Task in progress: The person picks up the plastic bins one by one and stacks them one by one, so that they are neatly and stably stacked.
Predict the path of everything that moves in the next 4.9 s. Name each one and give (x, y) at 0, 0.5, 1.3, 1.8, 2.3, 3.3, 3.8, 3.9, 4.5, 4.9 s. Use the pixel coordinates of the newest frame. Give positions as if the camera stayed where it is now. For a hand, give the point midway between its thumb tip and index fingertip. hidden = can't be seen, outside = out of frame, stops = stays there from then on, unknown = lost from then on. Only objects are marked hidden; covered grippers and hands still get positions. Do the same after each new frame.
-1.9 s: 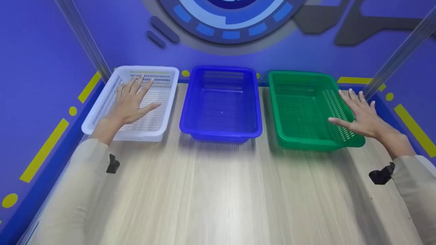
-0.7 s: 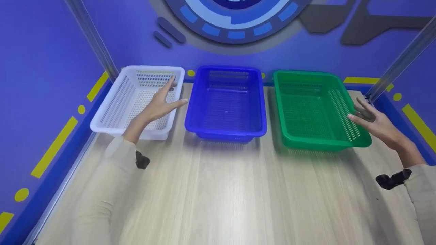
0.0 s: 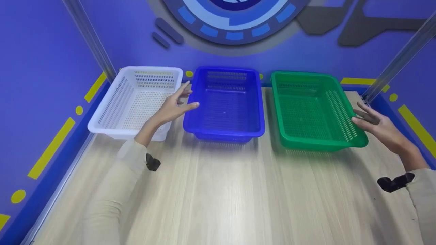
green plastic basket: (313, 110) (313, 110) (313, 110) (313, 110) (313, 110) (313, 110) (319, 109) (321, 108) (321, 106) (320, 102)
left hand: (196, 95) (216, 100) (256, 106) (282, 110) (288, 115) (282, 125) (286, 124) (287, 123) (288, 118) (284, 112)
right hand: (358, 115) (361, 117) (367, 124) (364, 127) (357, 127) (357, 129) (362, 129) (366, 129) (366, 123) unknown

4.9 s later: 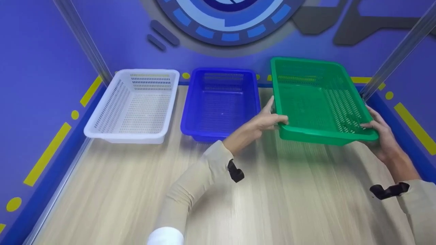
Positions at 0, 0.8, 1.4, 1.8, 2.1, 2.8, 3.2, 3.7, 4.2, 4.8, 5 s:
green plastic basket: (317, 101) (315, 94) (311, 88) (308, 85) (305, 85) (292, 81) (281, 82) (265, 82) (249, 84) (232, 86) (229, 86)
left hand: (281, 112) (276, 100) (269, 94) (265, 92) (263, 91) (249, 87) (237, 86) (222, 88) (208, 91) (192, 96) (190, 97)

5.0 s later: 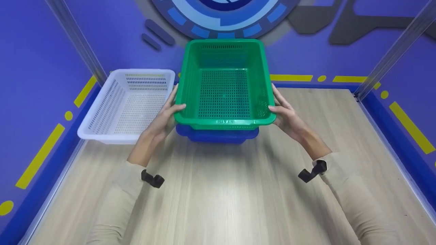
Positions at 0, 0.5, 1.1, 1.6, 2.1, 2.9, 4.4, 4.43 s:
green plastic basket: (225, 86) (221, 89) (219, 94) (220, 96) (219, 99) (218, 103) (223, 104) (223, 104)
left hand: (186, 97) (183, 100) (182, 105) (183, 106) (184, 109) (186, 112) (190, 115) (189, 115)
right hand: (272, 97) (267, 100) (264, 105) (264, 108) (263, 110) (259, 115) (265, 117) (266, 117)

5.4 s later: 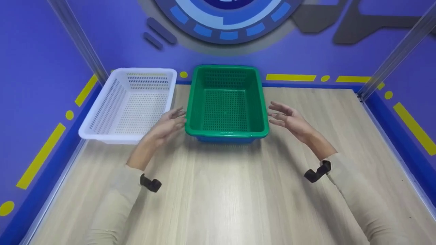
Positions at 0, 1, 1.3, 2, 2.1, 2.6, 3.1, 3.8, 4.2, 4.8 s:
left hand: (187, 116) (119, 103) (99, 107) (88, 118) (88, 121) (91, 123) (95, 125) (98, 128) (97, 125) (97, 122)
right hand: (274, 111) (224, 105) (210, 111) (190, 123) (187, 122) (173, 127) (164, 129) (166, 128) (169, 124) (173, 114)

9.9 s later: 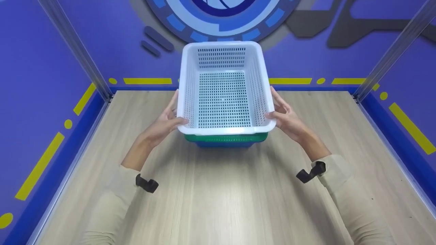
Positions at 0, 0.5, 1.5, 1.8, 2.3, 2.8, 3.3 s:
white plastic basket: (224, 91) (224, 94) (224, 99) (224, 100) (224, 105) stops
left hand: (187, 107) (187, 109) (190, 109) (190, 110) (191, 114) (192, 118) (192, 119)
right hand: (270, 103) (268, 106) (266, 110) (265, 111) (264, 115) (263, 118) (262, 119)

